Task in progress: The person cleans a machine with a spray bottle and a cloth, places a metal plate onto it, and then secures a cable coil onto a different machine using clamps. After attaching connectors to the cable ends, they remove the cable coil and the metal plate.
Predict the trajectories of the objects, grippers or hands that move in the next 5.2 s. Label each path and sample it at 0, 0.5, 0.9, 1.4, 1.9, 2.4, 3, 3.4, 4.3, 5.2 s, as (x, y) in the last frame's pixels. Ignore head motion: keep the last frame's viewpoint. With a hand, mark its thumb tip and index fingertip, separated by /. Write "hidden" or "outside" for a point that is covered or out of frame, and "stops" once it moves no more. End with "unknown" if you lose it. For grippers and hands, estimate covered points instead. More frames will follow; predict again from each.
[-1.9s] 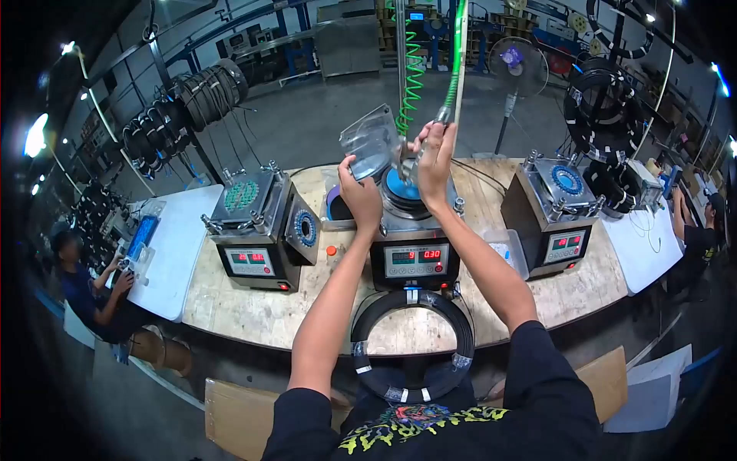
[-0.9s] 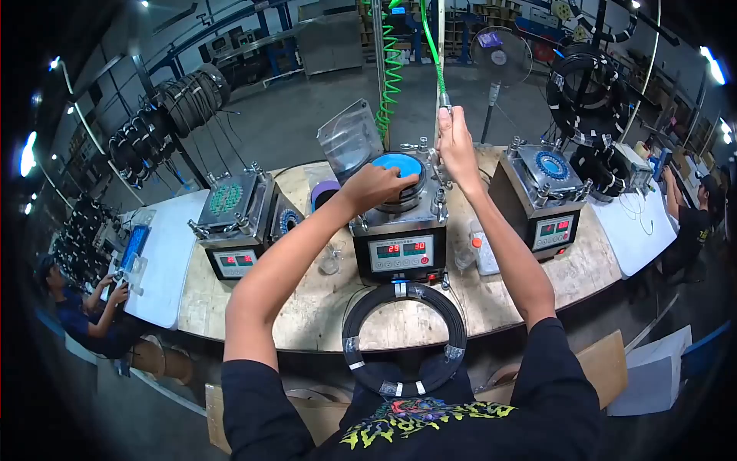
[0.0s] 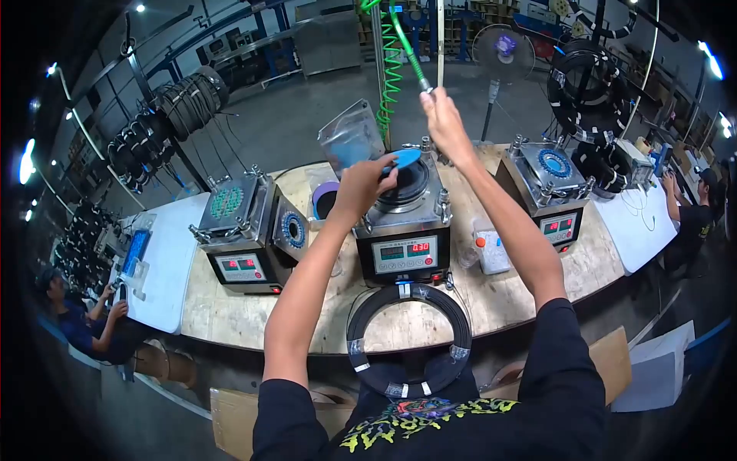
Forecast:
blue polishing disc: (402, 159) (404, 172) (403, 172) (395, 175) stops
spray gun on green coiled hose: (435, 115) (405, 111) (394, 136) (387, 144) hidden hidden hidden hidden hidden hidden
clear bottle with orange cap: (472, 252) (472, 252) (472, 252) (472, 252) (474, 252) (482, 195) (395, 154) (389, 132) (440, 173) (470, 249)
left hand: (395, 175)/(395, 160) (401, 191)/(409, 174) (393, 184)/(400, 171) (360, 165)/(366, 161) (345, 176)/(341, 154) (347, 180)/(340, 154) (347, 179)/(345, 158) (345, 180)/(343, 158) (346, 179)/(341, 156) (346, 164)/(342, 164)
right hand: (424, 96)/(431, 102) (403, 81)/(409, 84) (389, 128)/(394, 125) (404, 134)/(401, 121) (483, 262)/(477, 237) (474, 196)/(483, 181) (397, 165)/(380, 160) (390, 144)/(379, 140) (443, 183)/(454, 161) (449, 176)/(449, 153)

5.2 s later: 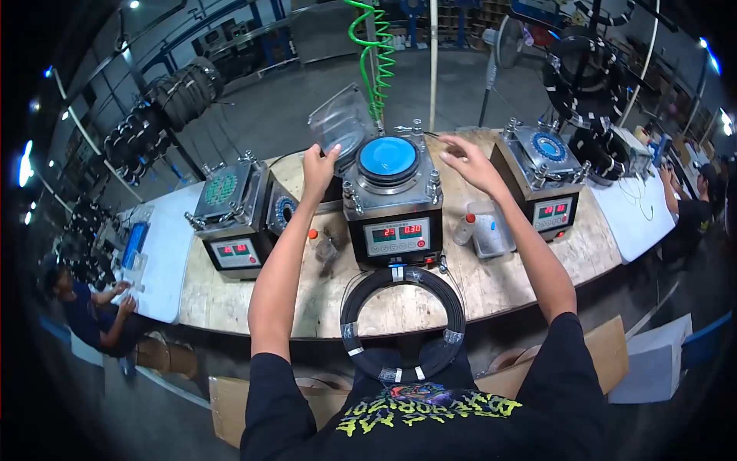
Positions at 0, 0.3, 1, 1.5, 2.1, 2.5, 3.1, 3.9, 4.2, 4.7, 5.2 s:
metal fixture plate with green connectors: (341, 124) (371, 123) (385, 135) (386, 155) stops
black cable coil with blue connectors: (402, 324) (402, 324) (402, 324) (402, 324) (402, 324) (402, 324) (402, 324) (402, 325) (404, 333) (434, 328) (547, 231)
left hand: (338, 147)/(334, 148) (339, 155)/(343, 131) (352, 142)/(341, 118) (359, 163)/(346, 139) (352, 198)/(330, 158) (365, 179)/(350, 128) (356, 145)/(357, 119) (351, 306)/(348, 294) (347, 315)/(345, 303) (360, 306)/(362, 293) (466, 193)/(462, 177)
right hand: (440, 157)/(439, 135) (372, 123)/(382, 125) (411, 131)/(419, 107) (412, 151)/(418, 132) (434, 182)/(428, 154) (413, 172)/(411, 143) (404, 135)/(403, 123) (442, 287)/(454, 281) (447, 300)/(459, 289) (511, 302)/(505, 299) (613, 226)/(608, 222)

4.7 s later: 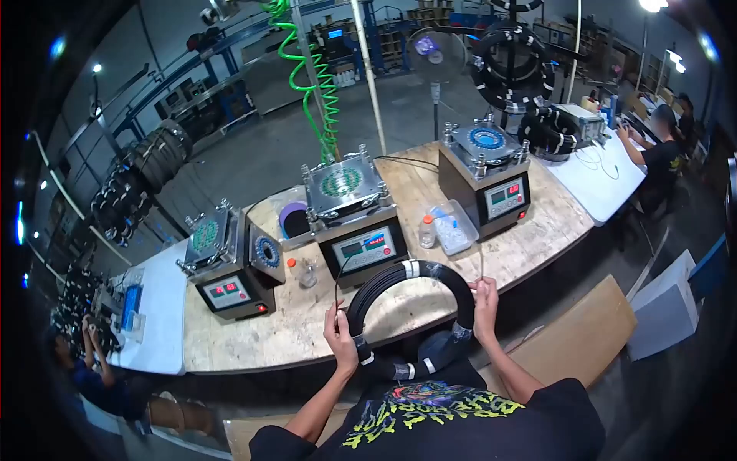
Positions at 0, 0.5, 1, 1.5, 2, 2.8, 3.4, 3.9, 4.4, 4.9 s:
black cable coil with blue connectors: (411, 319) (491, 199) (512, 141) (517, 155) (520, 160) (516, 154) (509, 158) (506, 164) (504, 167) (501, 171)
left hand: (341, 313)/(341, 302) (408, 193)/(404, 182) (443, 150)/(436, 144) (448, 169)/(438, 163) (450, 159)/(437, 151) (468, 114)/(463, 112) (466, 122)/(463, 121) (468, 122)/(467, 122) stops
right hand: (482, 283)/(476, 282) (560, 187)/(556, 186) (553, 126)/(548, 127) (544, 139)/(539, 140) (539, 139)/(535, 137) (493, 105)/(489, 102) (490, 126)/(483, 124) (483, 127)/(477, 126) (485, 127)/(483, 125) (482, 131)/(478, 127)

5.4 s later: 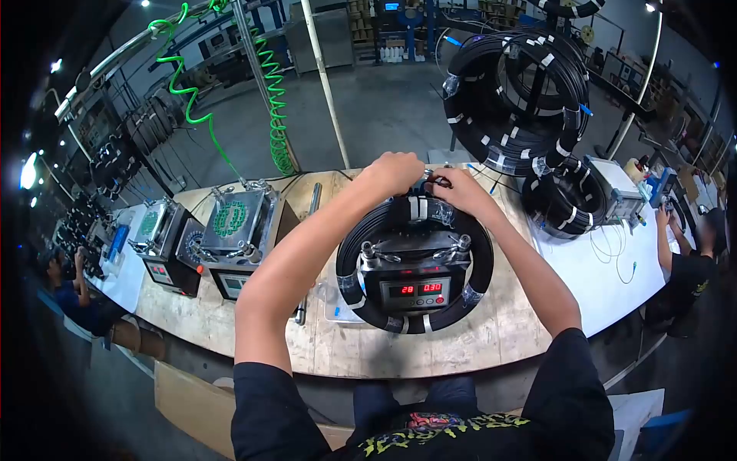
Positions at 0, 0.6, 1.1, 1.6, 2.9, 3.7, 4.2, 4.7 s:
left hand: (398, 184)/(402, 183) (396, 188)/(408, 174) (353, 218)/(356, 204) (356, 226)/(351, 236) (328, 227)/(355, 240) (366, 164)/(367, 169) (350, 161)/(351, 161) (357, 164)/(350, 164)
right hand: (429, 188)/(429, 180) (426, 184)/(427, 177) (433, 164)/(441, 171) (456, 165)/(451, 161) (451, 155)/(452, 156) (488, 236)/(477, 239) (482, 273)/(488, 263) (476, 288)/(485, 275)

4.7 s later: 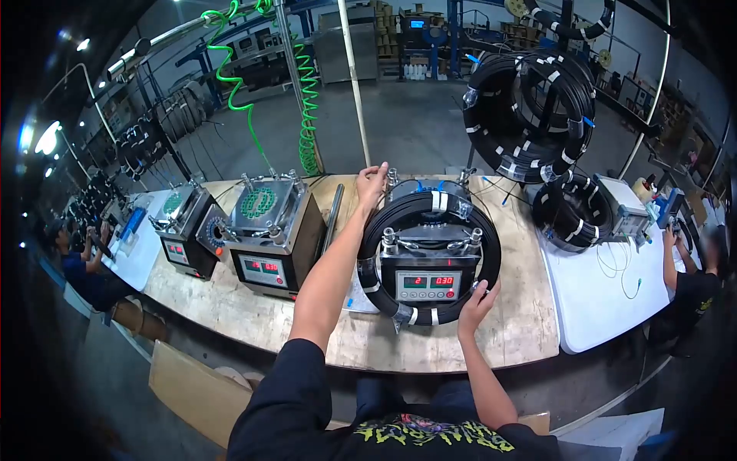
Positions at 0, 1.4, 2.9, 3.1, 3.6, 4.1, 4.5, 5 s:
left hand: (382, 164)/(375, 165) (392, 248)/(379, 242) (381, 249)/(377, 248) (379, 248)/(377, 247) (377, 255)/(361, 245) (389, 288)/(364, 273) (370, 279)/(359, 270) (359, 231)/(372, 243)
right hand: (485, 282)/(494, 272) (493, 217)/(486, 226) (452, 262)/(458, 243) (467, 256)/(479, 254) (489, 254)/(498, 245) (493, 254)/(496, 242) (490, 250)/(494, 238) (493, 254)/(508, 241)

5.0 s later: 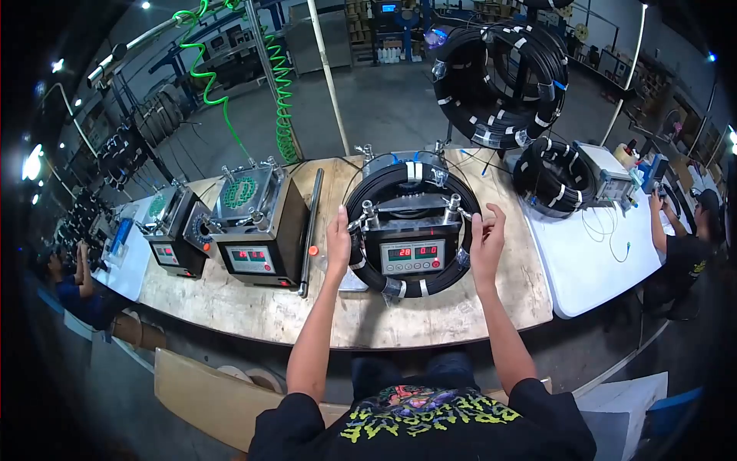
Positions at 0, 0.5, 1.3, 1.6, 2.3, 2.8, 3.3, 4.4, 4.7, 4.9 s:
left hand: (339, 208)/(353, 219) (344, 204)/(354, 213) (359, 227)/(352, 225) (350, 214)/(340, 220) (362, 138)/(363, 151) (354, 144)/(357, 155) (355, 142)/(358, 151) (353, 200)/(359, 212) (351, 201)/(356, 216) (350, 215)/(354, 217)
right hand: (474, 218)/(487, 205) (432, 268)/(455, 232) (465, 221)/(474, 215) (472, 196)/(476, 198) (444, 138)/(439, 138) (459, 130)/(449, 137) (458, 134)/(442, 140) (470, 196)/(460, 207) (472, 198)/(464, 213) (471, 213)/(465, 216)

